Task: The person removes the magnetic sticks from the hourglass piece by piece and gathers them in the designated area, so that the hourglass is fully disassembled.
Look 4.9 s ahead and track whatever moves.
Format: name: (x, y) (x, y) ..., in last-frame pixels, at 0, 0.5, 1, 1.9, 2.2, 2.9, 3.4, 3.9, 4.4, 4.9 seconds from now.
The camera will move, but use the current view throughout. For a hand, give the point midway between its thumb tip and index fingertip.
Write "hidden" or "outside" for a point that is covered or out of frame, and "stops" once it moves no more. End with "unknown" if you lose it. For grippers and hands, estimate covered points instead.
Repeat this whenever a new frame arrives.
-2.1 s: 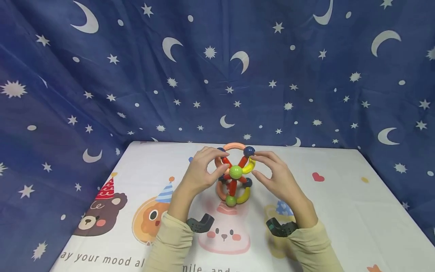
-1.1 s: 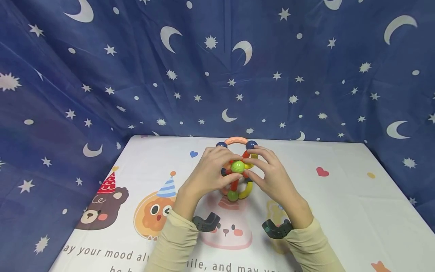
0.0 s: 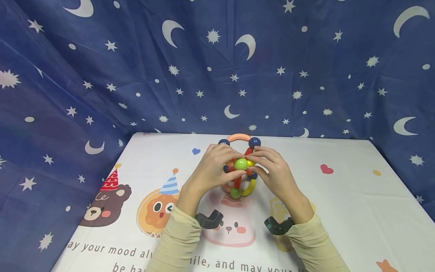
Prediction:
yellow curved magnetic stick: (252, 160) (252, 160) (253, 160) (253, 160) (253, 160) (253, 160) (254, 161) (255, 161) (259, 158) (262, 158)
left hand: (243, 166) (244, 166) (245, 166) (246, 165) (247, 165) (247, 163) (248, 163) (251, 155) (255, 143) (256, 145)
right hand: (249, 163) (249, 163) (249, 164) (249, 163) (249, 163) (249, 164) (250, 163) (251, 162) (256, 160) (260, 160)

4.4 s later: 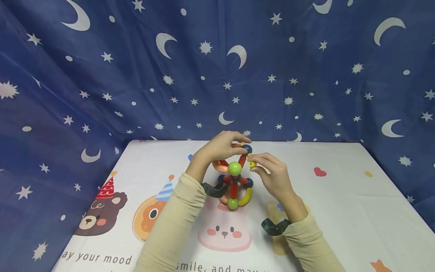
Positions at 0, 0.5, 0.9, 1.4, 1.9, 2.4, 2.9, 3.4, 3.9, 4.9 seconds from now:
yellow curved magnetic stick: (252, 162) (254, 163) (270, 156) (273, 163) (274, 174) (276, 170) (280, 171) hidden hidden hidden
left hand: (248, 148) (249, 149) (250, 149) (248, 148) (248, 148) (248, 148) (247, 147) (245, 147) (241, 146) (232, 146)
right hand: (248, 164) (252, 164) (268, 158) (270, 165) (271, 177) (272, 179) (276, 173) (261, 156) (241, 147) (242, 147)

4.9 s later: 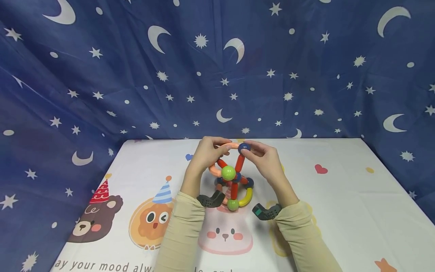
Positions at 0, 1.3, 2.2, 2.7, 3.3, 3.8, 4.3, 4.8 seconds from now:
dark blue magnetic ball: (244, 149) (248, 145) (253, 143) (282, 152) (294, 160) (293, 164) stops
right hand: (242, 146) (246, 142) (253, 141) (281, 148) (293, 158) (293, 163) stops

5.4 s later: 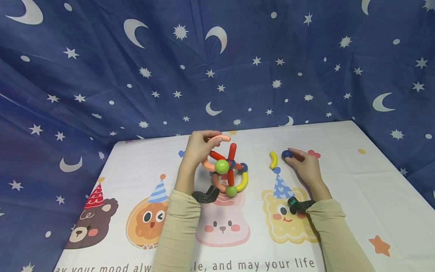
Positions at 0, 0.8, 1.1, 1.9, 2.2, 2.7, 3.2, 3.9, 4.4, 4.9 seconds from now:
peach curved magnetic stick: (222, 138) (223, 138) (223, 139) (219, 137) (217, 139) (216, 140) (215, 135) (267, 132) (281, 143) (266, 152)
left hand: (221, 137) (221, 137) (221, 137) (219, 136) (212, 141) (209, 149) (209, 147) stops
right hand: (286, 153) (291, 145) (254, 137) (222, 137) (224, 138) (223, 139) (220, 134) (272, 130) (284, 142) (269, 154)

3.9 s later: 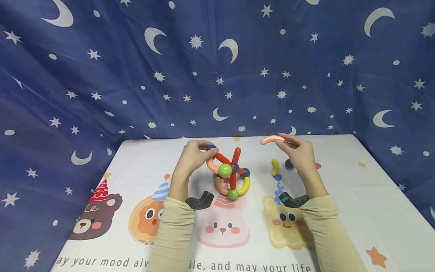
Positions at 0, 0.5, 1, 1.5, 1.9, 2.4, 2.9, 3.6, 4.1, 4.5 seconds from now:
peach curved magnetic stick: (272, 139) (286, 150) (272, 159) (267, 162) (264, 162) (259, 164) (260, 164) (264, 165) (265, 165) (263, 173)
right hand: (277, 137) (288, 149) (272, 161) (266, 163) (263, 166) (260, 168) (257, 168) (261, 172) (261, 171) (259, 163)

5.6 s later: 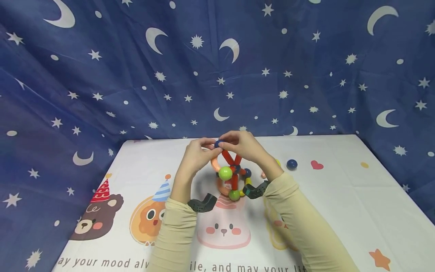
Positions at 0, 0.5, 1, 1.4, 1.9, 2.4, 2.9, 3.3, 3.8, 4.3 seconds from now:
dark blue magnetic ball: (219, 144) (219, 146) (219, 145) (218, 145) (230, 131) (269, 140) (300, 149) (305, 160) (305, 165) (305, 165)
left hand: (218, 146) (220, 155) stops
right hand: (219, 143) (218, 143) (216, 144) (217, 141) (231, 128) (269, 137) (299, 146) (305, 156) (305, 162) (305, 164)

